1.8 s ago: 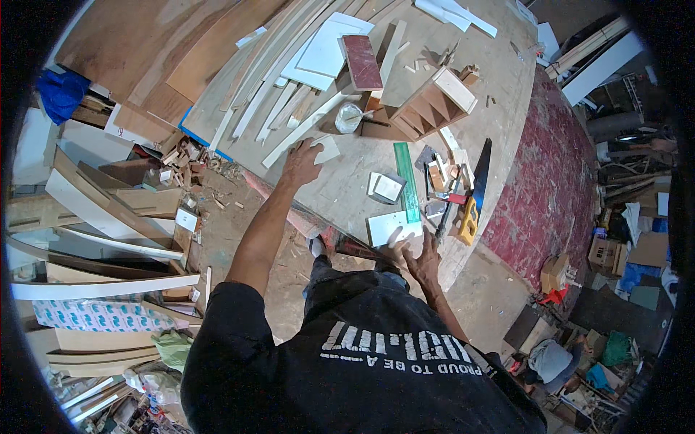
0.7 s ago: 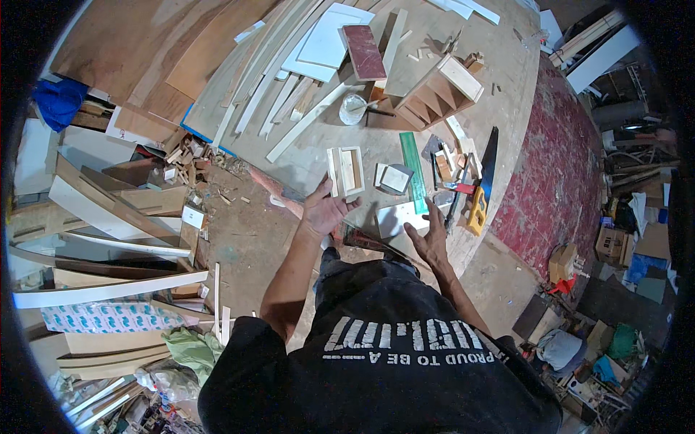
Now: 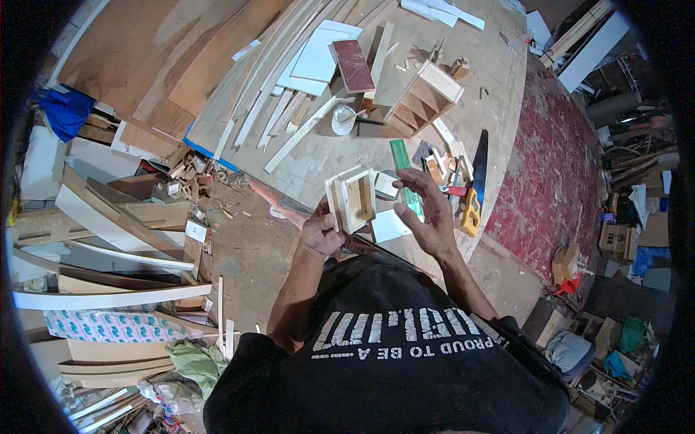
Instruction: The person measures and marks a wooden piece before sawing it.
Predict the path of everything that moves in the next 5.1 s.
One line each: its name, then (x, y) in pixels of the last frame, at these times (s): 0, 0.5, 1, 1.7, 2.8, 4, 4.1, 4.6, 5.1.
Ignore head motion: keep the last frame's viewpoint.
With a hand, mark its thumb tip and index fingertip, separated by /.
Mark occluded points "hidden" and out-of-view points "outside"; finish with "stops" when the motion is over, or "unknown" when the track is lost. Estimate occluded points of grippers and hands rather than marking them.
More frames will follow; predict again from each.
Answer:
small wooden drawer box: (353, 200) (326, 198) (322, 203) (322, 181) (370, 209) (371, 211) (367, 209) (359, 197) (354, 198)
dark green pencil: (425, 167) (425, 167) (428, 172) (430, 170) (392, 152) (439, 139) (441, 138) (436, 153) (428, 169)
left hand: (328, 216)/(348, 185) (303, 219)/(327, 181) (298, 226)/(322, 185) (301, 201)/(320, 175) (345, 231)/(364, 191) (344, 230)/(367, 192) (338, 227)/(367, 191) (326, 214)/(367, 185) (324, 214)/(357, 186)
right hand: (397, 206)/(402, 175) (429, 196)/(432, 192) (431, 186)/(431, 182) (429, 165)/(430, 158) (388, 157)/(381, 154) (432, 142)/(425, 138) (435, 139)/(427, 135) (438, 146)/(422, 144) (410, 165)/(403, 155)

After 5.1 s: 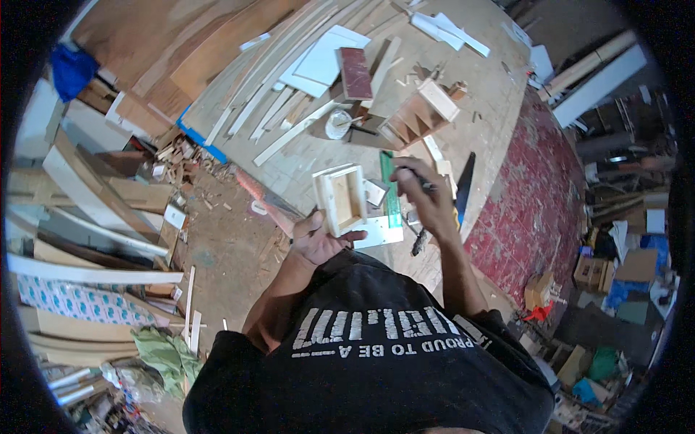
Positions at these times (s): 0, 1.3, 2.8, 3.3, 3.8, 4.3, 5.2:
small wooden drawer box: (341, 200) (327, 179) (311, 175) stops
dark green pencil: (418, 178) hidden (307, 193) (302, 168) (317, 172) (332, 175) (329, 174)
left hand: (310, 211)/(345, 188) (311, 193)/(323, 177) (307, 192)/(305, 192) (304, 177)/(302, 158) (300, 177)/(310, 158) stops
right hand: (400, 173)/(394, 164) (322, 190)/(337, 162) (320, 182)/(312, 161) (318, 181)/(316, 153) (327, 183)/(334, 154) (331, 177)/(336, 175) (327, 171)/(330, 175)

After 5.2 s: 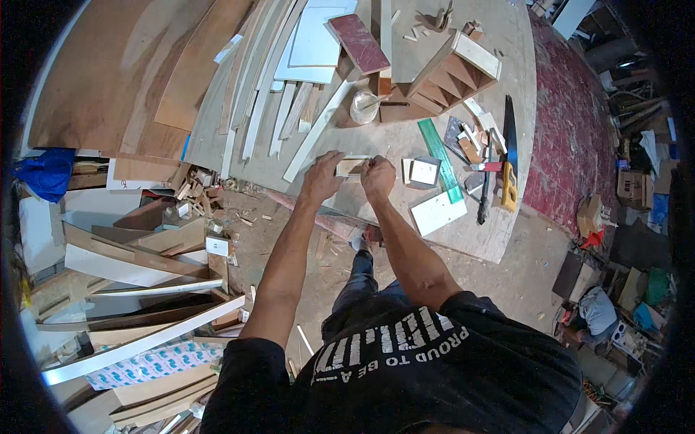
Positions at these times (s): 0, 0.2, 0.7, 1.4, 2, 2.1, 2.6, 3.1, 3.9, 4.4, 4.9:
dark green pencil: (368, 164) (372, 161) (375, 161) (376, 169) (378, 176) (378, 175) (355, 174) (332, 172) stops
left hand: (341, 178)/(342, 154) (341, 177)/(343, 154) (342, 178)/(345, 153) (341, 178)/(343, 154) (341, 179)/(343, 155) (342, 178)/(344, 153) (344, 180)/(344, 154) (340, 171)/(335, 163) (342, 178)/(337, 161) (343, 173)/(333, 166) (341, 181)/(335, 156)
right hand: (365, 162)/(370, 164) (370, 159)/(374, 160) (373, 158)/(376, 158) (370, 175)/(364, 155) (376, 189)/(371, 172) (377, 189)/(371, 171) (368, 178)/(368, 151) stops

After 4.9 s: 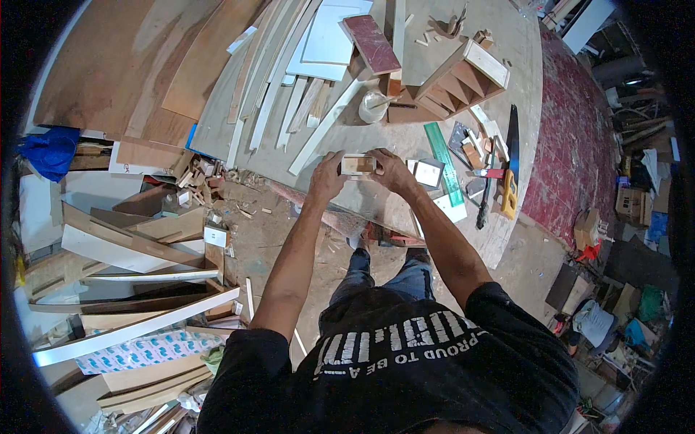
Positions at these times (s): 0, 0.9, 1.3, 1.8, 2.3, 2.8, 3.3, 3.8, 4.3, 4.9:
dark green pencil: (340, 167) (390, 159) (377, 160) (379, 155) (377, 155) (379, 157) (384, 161) (378, 178) (377, 173) (375, 173)
left hand: (346, 177)/(343, 152) (346, 173)/(352, 155) (349, 169)/(358, 154) stops
right hand: (372, 175)/(368, 154) (373, 167)/(375, 154) (375, 161)/(378, 160) (375, 157)/(374, 151) (372, 159)/(372, 152) (373, 159)/(371, 153) (377, 165)/(376, 153) (375, 180)/(378, 175) (375, 181)/(379, 157) (374, 181)/(375, 157)

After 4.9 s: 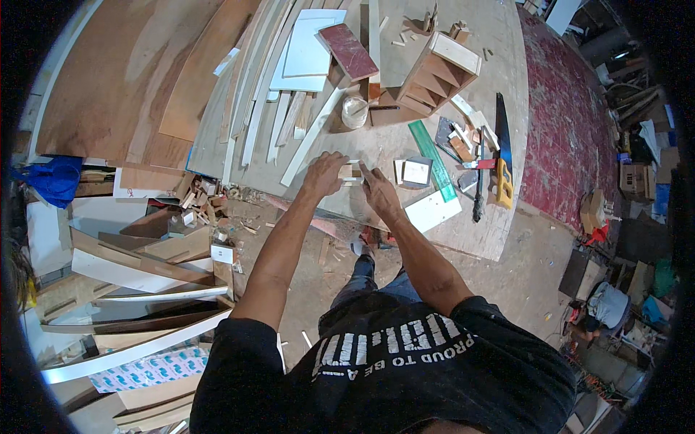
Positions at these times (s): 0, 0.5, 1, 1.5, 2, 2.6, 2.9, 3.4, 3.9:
dark green pencil: (365, 178) (364, 176) (367, 178) (383, 169) (372, 162) (371, 163) (372, 161) hidden hidden
right hand: (364, 186)/(362, 162) (365, 185)/(362, 162) (366, 186)/(363, 163) (376, 167)/(376, 154) (364, 163)/(362, 161) (366, 163)/(363, 161) (367, 164)/(364, 160) (359, 183)/(357, 157) (359, 181)/(356, 159)

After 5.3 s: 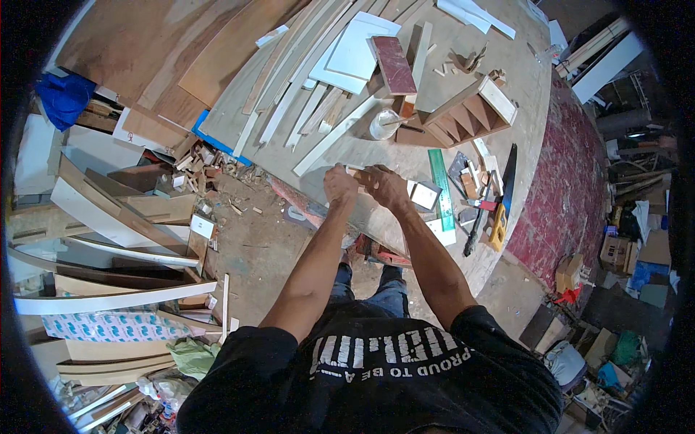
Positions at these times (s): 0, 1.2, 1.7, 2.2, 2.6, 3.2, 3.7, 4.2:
dark green pencil: hidden hidden (334, 187) hidden hidden hidden (389, 208) (373, 201)
left hand: (348, 174)/(344, 172) (343, 168)/(340, 169) (339, 185)/(335, 174) (349, 183)/(343, 160) (347, 179)/(339, 160) (352, 182)/(361, 164) stops
right hand: (367, 185)/(365, 170) (369, 188)/(366, 172) (367, 186)/(365, 170) (367, 188)/(366, 169) (367, 187)/(364, 169) (367, 189)/(366, 168) (380, 206)/(385, 193) (362, 203)/(369, 184)

